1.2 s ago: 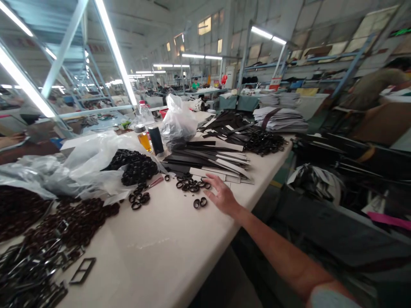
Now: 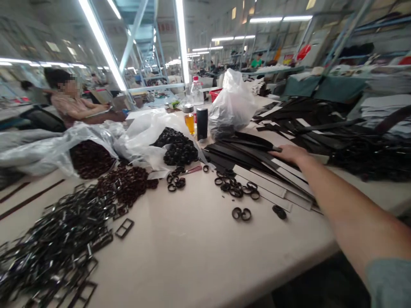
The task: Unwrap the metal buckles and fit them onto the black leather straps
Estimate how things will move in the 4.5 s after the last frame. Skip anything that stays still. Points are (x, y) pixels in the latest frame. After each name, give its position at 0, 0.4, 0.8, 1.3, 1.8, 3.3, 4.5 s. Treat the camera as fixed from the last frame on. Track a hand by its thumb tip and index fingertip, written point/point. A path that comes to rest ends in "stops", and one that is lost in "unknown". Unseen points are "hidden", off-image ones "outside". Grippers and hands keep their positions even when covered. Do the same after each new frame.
black leather strap: hidden hidden (266, 155) (191, 240) outside outside outside
stack of black leather straps: (260, 167) (251, 180) (253, 184) stops
right hand: (267, 151)/(276, 151) (261, 162)/(271, 166) (282, 163)/(280, 164) (244, 287)/(228, 249) outside outside outside

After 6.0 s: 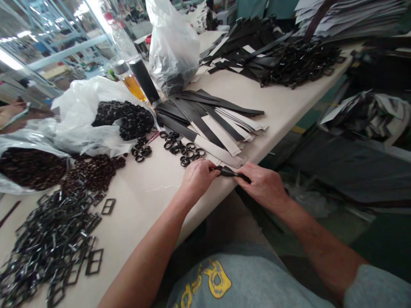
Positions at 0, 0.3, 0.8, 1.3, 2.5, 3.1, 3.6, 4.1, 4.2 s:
black leather strap: (240, 175) (241, 177) (238, 179) (181, 217) (141, 234) (136, 218) (127, 259) (145, 280) (146, 282)
metal buckle: hidden hidden (194, 201) (161, 249) (126, 273) (106, 273) (107, 289) hidden hidden
black keeper loop: hidden hidden (197, 190) (159, 240) (111, 271) (102, 263) stops
black keeper loop: hidden hidden (193, 191) (161, 235) (120, 262) (101, 262) (101, 275) (129, 284) (131, 285)
left hand: (217, 172)/(215, 170) (217, 174)/(215, 172) (203, 196)/(195, 196) (170, 242)/(167, 245) (123, 266)/(131, 281) (95, 267)/(106, 263) (93, 285)/(108, 280) (123, 294)/(124, 281) (127, 294)/(126, 285)
right hand: (236, 175)/(237, 176) (237, 176)/(236, 177) (230, 179)/(229, 177) (172, 228)/(171, 219) (135, 247)/(128, 236) (125, 232)/(128, 220) (117, 274)/(119, 266) (146, 282)/(146, 286) (152, 281)/(148, 289)

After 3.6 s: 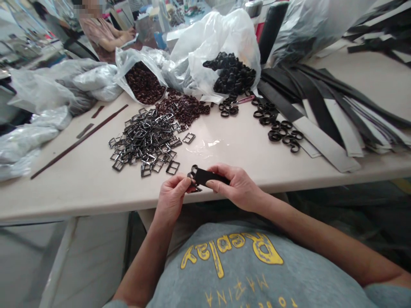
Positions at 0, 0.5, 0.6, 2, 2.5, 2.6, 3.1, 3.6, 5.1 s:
black leather strap: (215, 179) (217, 201) (217, 203) (228, 205) (229, 210) (229, 212) (222, 213) (222, 207) (235, 193)
metal buckle: (193, 188) hidden hidden hidden hidden hidden hidden hidden (221, 198)
black keeper loop: (191, 177) (206, 195) (208, 197) (217, 205) (218, 208) (219, 211) (208, 208) (221, 206) hidden
left hand: (190, 179)/(191, 184) (205, 198)/(200, 192) (207, 200)/(201, 195) (213, 210)/(213, 206) (218, 211)/(213, 207) (218, 213)/(215, 211) (207, 208)/(203, 209) (216, 212)/(211, 214) (212, 207)/(219, 202)
right hand: (208, 183)/(205, 180) (218, 203)/(213, 205) (222, 205)/(215, 208) (226, 207)/(225, 211) (227, 213)/(229, 219) (227, 215)/(229, 222) (223, 220)/(225, 224) (218, 215)/(217, 207) (224, 194)/(224, 198)

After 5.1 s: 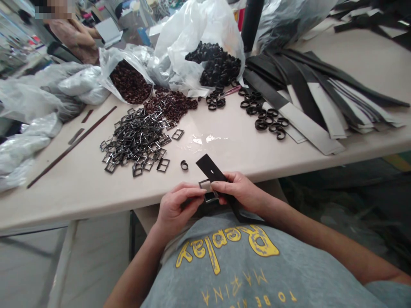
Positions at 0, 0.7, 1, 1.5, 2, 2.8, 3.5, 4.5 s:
black leather strap: (222, 184) (221, 185) (223, 183) (220, 178) (215, 184) (209, 174) (211, 181) (218, 195)
metal buckle: (208, 190) (219, 202) (220, 198) (186, 166) (200, 172) (215, 178) (213, 182) (212, 193)
left hand: (200, 199)/(205, 193) (199, 195)/(211, 193) (209, 207)/(217, 207) (175, 167)/(176, 165) (186, 175)/(189, 172) (210, 177)/(200, 158) (208, 179)/(204, 174) (204, 194)/(201, 193)
right hand: (210, 185)/(213, 190) (217, 192)/(219, 197) (217, 191)/(219, 196) (221, 179)/(225, 192) (219, 185)/(224, 197) (217, 178)/(216, 190) (216, 190)/(217, 195) (218, 198)/(227, 205)

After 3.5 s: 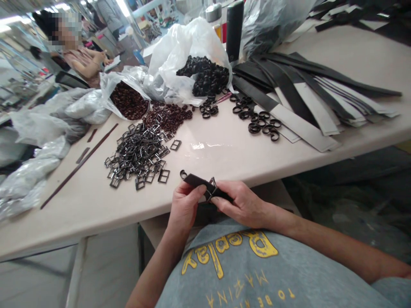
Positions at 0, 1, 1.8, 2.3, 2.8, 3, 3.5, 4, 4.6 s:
black leather strap: (209, 189) (217, 203) (145, 170) (153, 174) (154, 170) (154, 169) (184, 133) (188, 141) (178, 149)
metal buckle: (211, 190) (211, 201) (170, 199) (168, 197) (175, 191) (176, 186) (208, 158) (203, 162) (205, 174)
black keeper loop: (183, 174) (183, 174) (183, 174) (183, 174) (183, 174) (183, 174) (183, 174) (178, 173) (189, 186)
black keeper loop: hidden hidden (154, 177) (155, 177) (156, 171) (159, 173) (190, 139) (188, 140) (179, 149)
left hand: (205, 188)/(202, 183) (203, 203)/(201, 202) (172, 205)/(177, 204) (174, 202)/(175, 193) (182, 197)/(185, 190) (185, 195)/(189, 188) (184, 179)/(185, 176) (176, 176)/(174, 176) (181, 189)/(186, 189)
right hand: (215, 198)/(216, 203) (218, 206)/(227, 212) (175, 182)/(162, 181) (182, 226)/(164, 199) (168, 201)/(162, 198) (170, 195)/(167, 193) (201, 162)/(199, 161) (198, 167)/(196, 169) (202, 173)/(195, 177)

